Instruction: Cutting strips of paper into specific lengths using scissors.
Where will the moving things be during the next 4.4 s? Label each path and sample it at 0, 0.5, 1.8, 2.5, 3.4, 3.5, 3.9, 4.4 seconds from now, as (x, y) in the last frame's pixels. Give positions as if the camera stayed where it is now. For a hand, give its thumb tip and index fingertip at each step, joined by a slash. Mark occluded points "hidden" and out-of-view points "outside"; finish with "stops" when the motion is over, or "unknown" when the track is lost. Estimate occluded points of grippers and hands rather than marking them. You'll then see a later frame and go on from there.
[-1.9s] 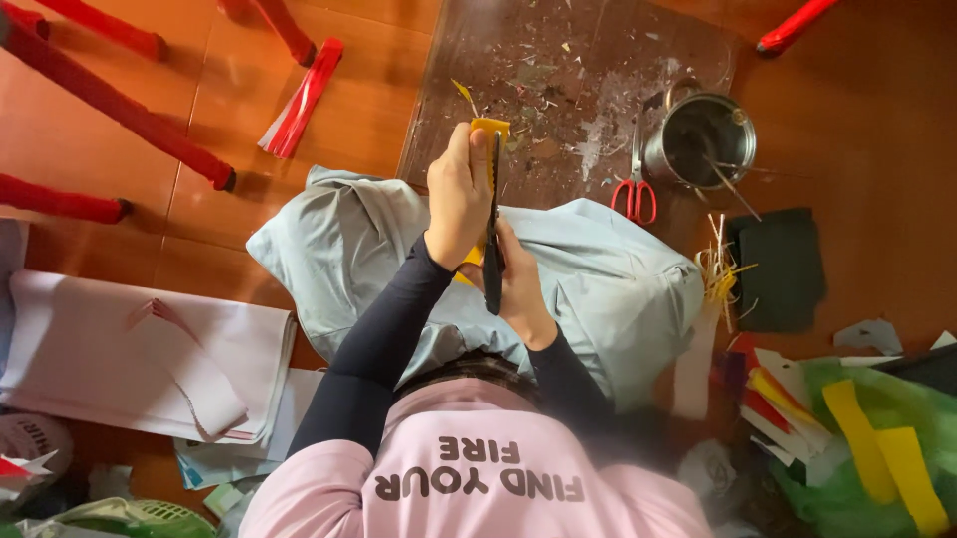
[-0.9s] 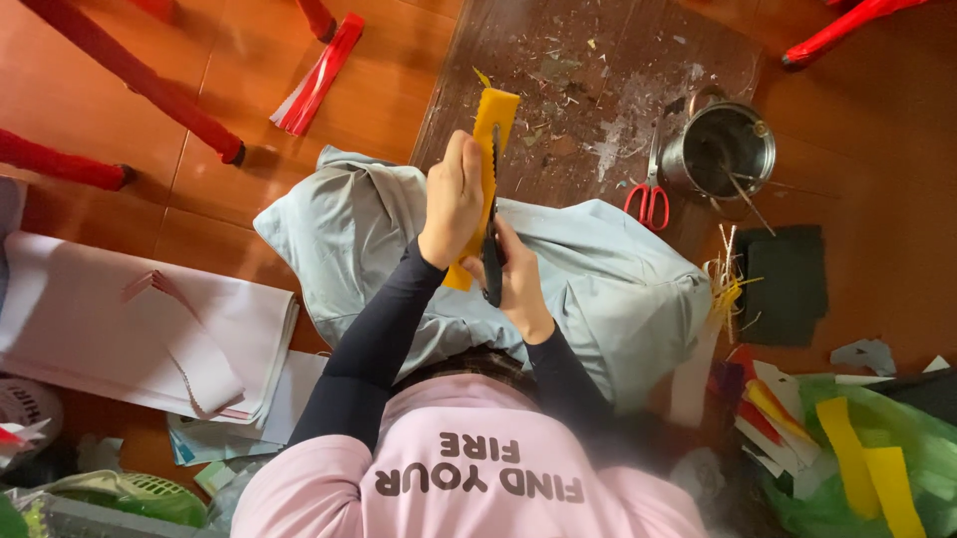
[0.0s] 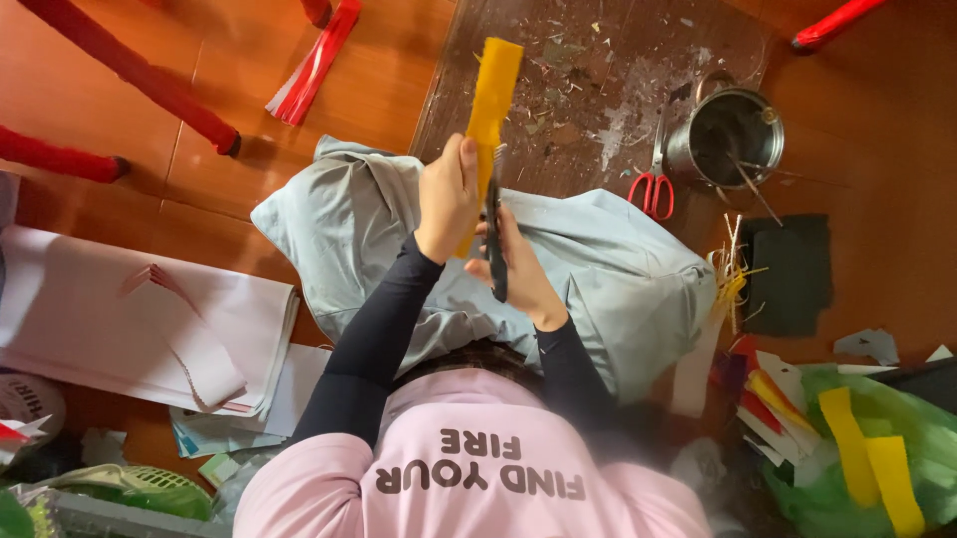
yellow paper strip: (487, 131) (504, 128) (507, 143) (512, 132) (520, 127) (520, 131) (517, 143) (503, 136)
black-handled pinking shears: (495, 224) (499, 217) (504, 223) (524, 227) (526, 217) (522, 216) (513, 226) (504, 224)
left hand: (470, 143)/(468, 160) (484, 149)/(483, 166) (482, 146)/(488, 165) (482, 139)/(486, 141) (490, 134)/(481, 161) (488, 137)/(486, 162) (493, 140)/(491, 163) (485, 130)/(482, 150)
right hand: (467, 264)/(483, 211) (470, 254)/(493, 210) (467, 258)/(489, 215) (469, 263)/(504, 199) (476, 246)/(503, 204) (477, 251)/(500, 206) (482, 262)/(496, 206) (471, 263)/(502, 207)

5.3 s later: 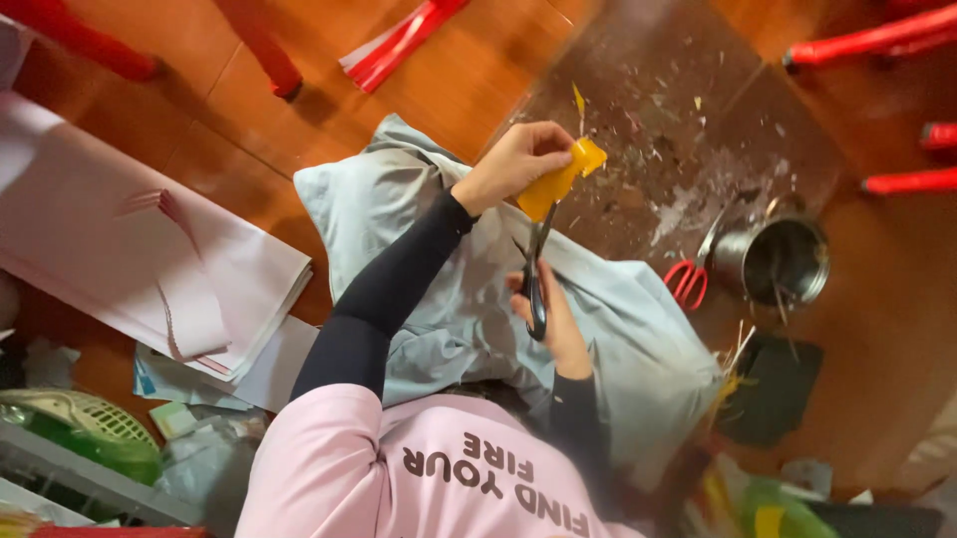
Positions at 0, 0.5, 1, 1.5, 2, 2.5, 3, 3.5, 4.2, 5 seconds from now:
yellow paper strip: (559, 176) (325, 77) (345, 49) (405, 81) stops
pair of yellow paper strips with white backs: outside outside outside outside outside outside outside outside (774, 297) (671, 304)
black-handled pinking shears: (535, 269) (520, 277) (635, 250) (689, 230) stops
left hand: (569, 157)/(575, 155) (313, 83)/(311, 83) (356, 107)/(351, 99) (575, 178)/(572, 165) (674, 352)/(700, 348) (677, 408)/(708, 412) (681, 404)/(709, 409) (671, 396)/(696, 398) (573, 257)/(568, 273) (609, 274)/(622, 283)
right hand: (513, 296)/(535, 253) (506, 308)/(512, 276) (626, 272)/(648, 243) (565, 312)/(575, 298) (752, 380)/(774, 377) (787, 536)/outside outside (844, 507)/(852, 517) (683, 295)/(700, 279) (692, 303)/(669, 283)

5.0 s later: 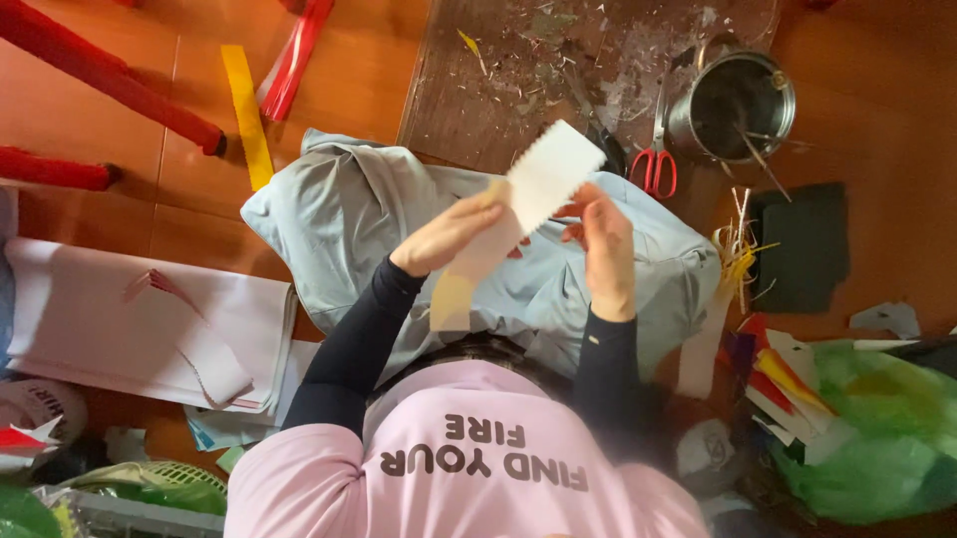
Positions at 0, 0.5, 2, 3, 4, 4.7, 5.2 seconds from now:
pair of yellow paper strips with white backs: (511, 217) (477, 250) (466, 255) (516, 184) (501, 224) (523, 206) (532, 222)
left hand: (496, 209)/(521, 212) (475, 191)/(502, 196) (510, 212)/(540, 223) (445, 201)/(454, 195) (498, 261)/(512, 260) (518, 231)/(528, 240) (515, 228)/(526, 251)
right hand: (586, 204)/(564, 193) (550, 237)/(548, 234) (536, 207)/(542, 171) (617, 186)/(613, 189) (581, 243)/(556, 245) (522, 219)/(514, 210) (522, 217)/(515, 219)

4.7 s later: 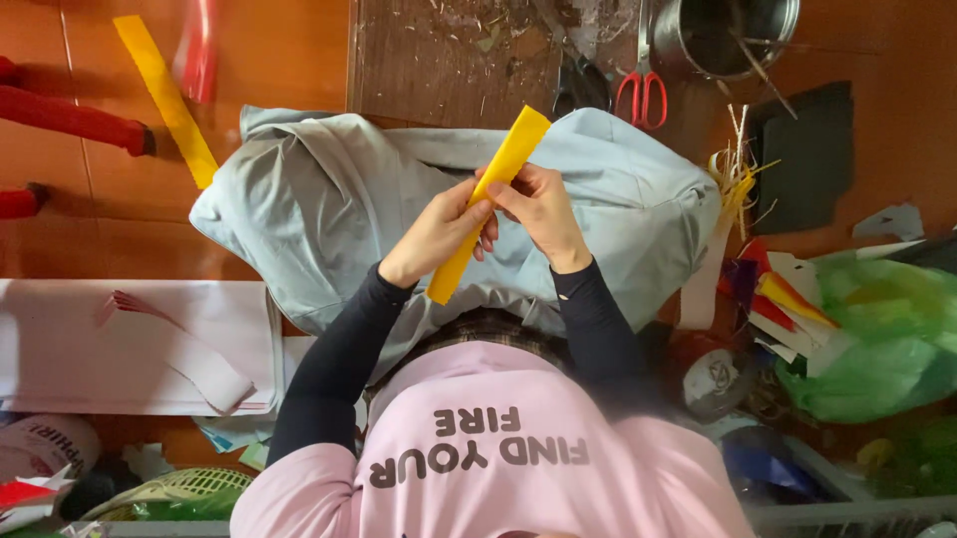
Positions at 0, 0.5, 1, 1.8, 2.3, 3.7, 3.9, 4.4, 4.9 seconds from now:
pair of yellow paper strips with white backs: (487, 197) (489, 211) (488, 200) (452, 138) (413, 186) (409, 168) (413, 172) (403, 120) (401, 94)
black-handled pinking shears: (576, 75) (576, 75) (576, 75) (576, 75) (559, 23) (429, 218) (421, 220) (427, 224) (435, 212)
left hand: (488, 202)/(500, 210) (485, 198)/(500, 220) (485, 189)/(494, 214) (352, 135)/(359, 133) (318, 89)/(342, 94) (381, 116)/(387, 136) (379, 114)/(385, 132) (388, 123)/(391, 141) (385, 125)/(390, 143)
right hand: (492, 187)/(482, 176) (491, 185)/(483, 188) (559, 139)/(538, 124) (520, 120)/(501, 116) (573, 67)/(575, 1) (417, 252)/(423, 185) (410, 256)/(425, 185) (419, 264)/(418, 186) (427, 248)/(428, 186)

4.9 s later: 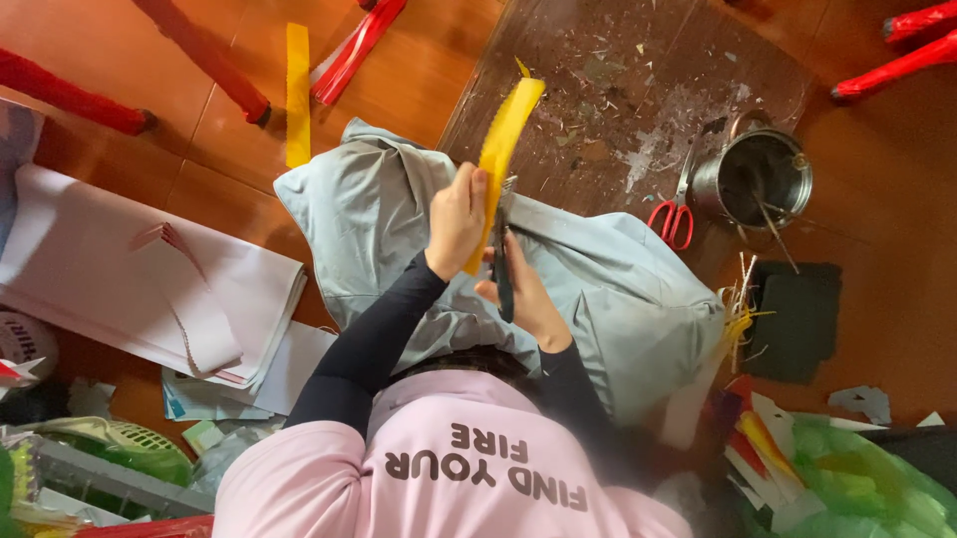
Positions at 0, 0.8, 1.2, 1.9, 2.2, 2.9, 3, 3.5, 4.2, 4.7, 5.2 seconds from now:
pair of yellow paper strips with white backs: (498, 157) (487, 159) (489, 148) (473, 143) (379, 54) outside outside (450, 94) stops
black-handled pinking shears: (502, 254) (492, 251) (489, 252) (486, 243) (495, 257) (541, 242) (544, 241) (542, 258) (724, 205) (782, 237) (782, 237)
left hand: (482, 174)/(477, 189) (476, 169)/(472, 187) (475, 169)/(471, 186) (469, 157)/(466, 174) (361, 70)/(373, 65) (252, 20)/(252, 12) (241, 13)/(249, 19) (248, 160)/(240, 166) (518, 320)/(561, 296) (605, 264)/(633, 246) (586, 252)/(611, 242)
right hand: (479, 283)/(493, 234) (467, 288)/(489, 237) (465, 289)/(490, 232) (467, 279)/(488, 240) (491, 300)/(504, 247) (530, 279)/(544, 244) (533, 278)/(547, 244) (535, 291)/(558, 256) (673, 208)/(677, 195) (700, 242)/(696, 249) (782, 470)/(784, 473)

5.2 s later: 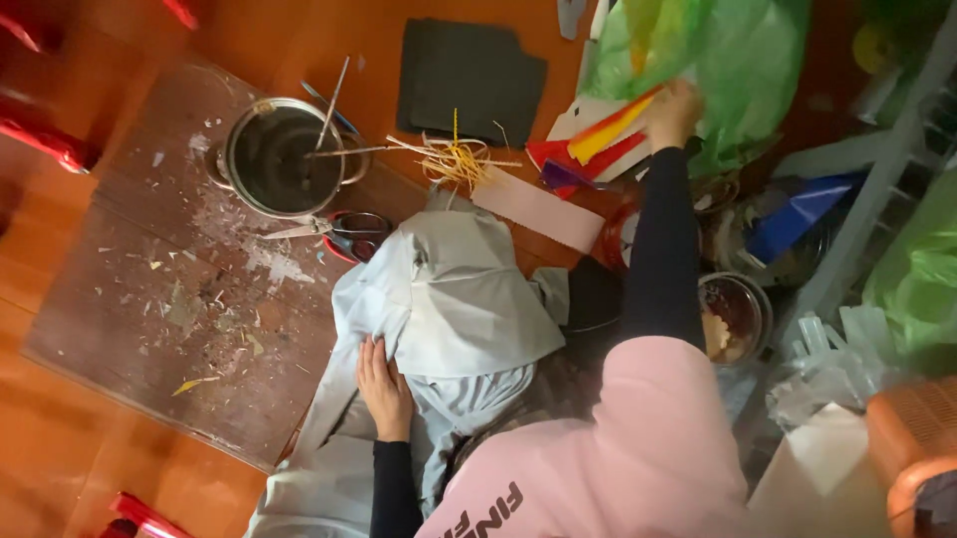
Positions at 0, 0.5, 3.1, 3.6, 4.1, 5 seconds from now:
green plastic bag of paper pieces: (703, 72) (707, 86) hidden (252, 397) (273, 410) (289, 376)
pile of red, yellow and white paper scraps: (601, 134) (595, 138) (564, 160) stops
left hand: (392, 361)/(381, 338) (389, 357)/(379, 337) (230, 407)/(157, 415) (360, 418)/(359, 400) (363, 461)/(367, 430) (422, 374)/(406, 354)
right hand: (665, 89)/(670, 83) (592, 154)/(603, 92) unknown

